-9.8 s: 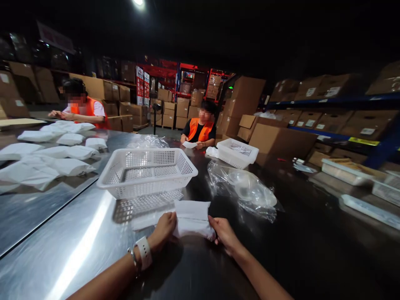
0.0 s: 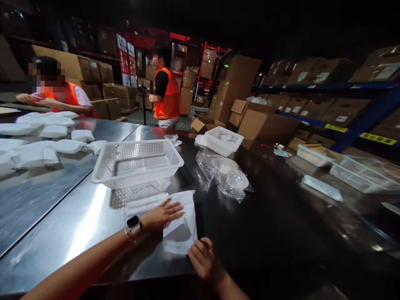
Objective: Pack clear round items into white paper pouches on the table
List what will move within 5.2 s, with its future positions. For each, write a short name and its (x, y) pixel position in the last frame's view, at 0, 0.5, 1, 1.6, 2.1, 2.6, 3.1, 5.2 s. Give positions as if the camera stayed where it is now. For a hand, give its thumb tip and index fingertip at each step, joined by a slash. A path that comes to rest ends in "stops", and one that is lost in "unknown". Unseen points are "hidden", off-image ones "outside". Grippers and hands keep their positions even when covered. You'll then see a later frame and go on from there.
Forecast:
white paper pouch: (181, 222) (184, 224) (179, 223) (178, 231) (178, 233) (177, 235) (125, 206) hidden
left hand: (167, 219)/(185, 216) (169, 233)/(185, 231) (162, 238)/(167, 243) (159, 228)/(157, 246) (157, 229)/(159, 245) (161, 223)/(167, 226) (82, 193)/(120, 185) (161, 203)/(167, 202)
right hand: (196, 257)/(187, 255) (196, 235)/(192, 236) (201, 238)/(195, 237) (193, 224)/(193, 236) (189, 226)/(194, 230) (189, 228)/(184, 237) (171, 238)/(176, 248) (215, 200)/(214, 203)

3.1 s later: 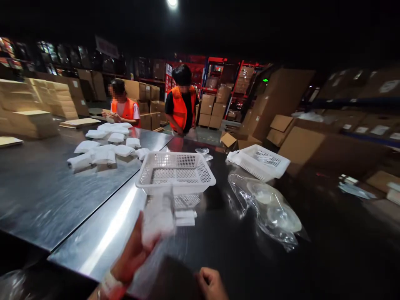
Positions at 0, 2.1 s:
left hand: (131, 196)/(157, 194) (188, 221)/(193, 221)
right hand: (197, 270)/(200, 285) (251, 237)/(248, 240)

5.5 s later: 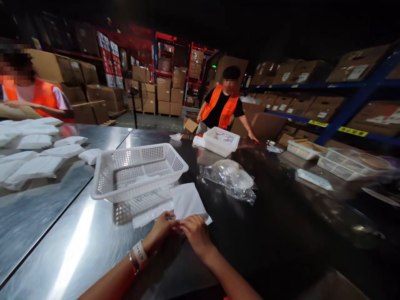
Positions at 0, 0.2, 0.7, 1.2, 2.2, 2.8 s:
white paper pouch: (189, 204) (189, 204) (191, 208) (186, 217) (188, 224) (189, 239)
left hand: (180, 221)/(173, 216) (181, 220)/(173, 214) (175, 225)/(170, 214) (161, 214)/(179, 204) (171, 228)/(175, 234) (169, 235)/(168, 251)
right hand: (181, 225)/(180, 227) (182, 225)/(180, 227) (266, 227)/(263, 229) unknown

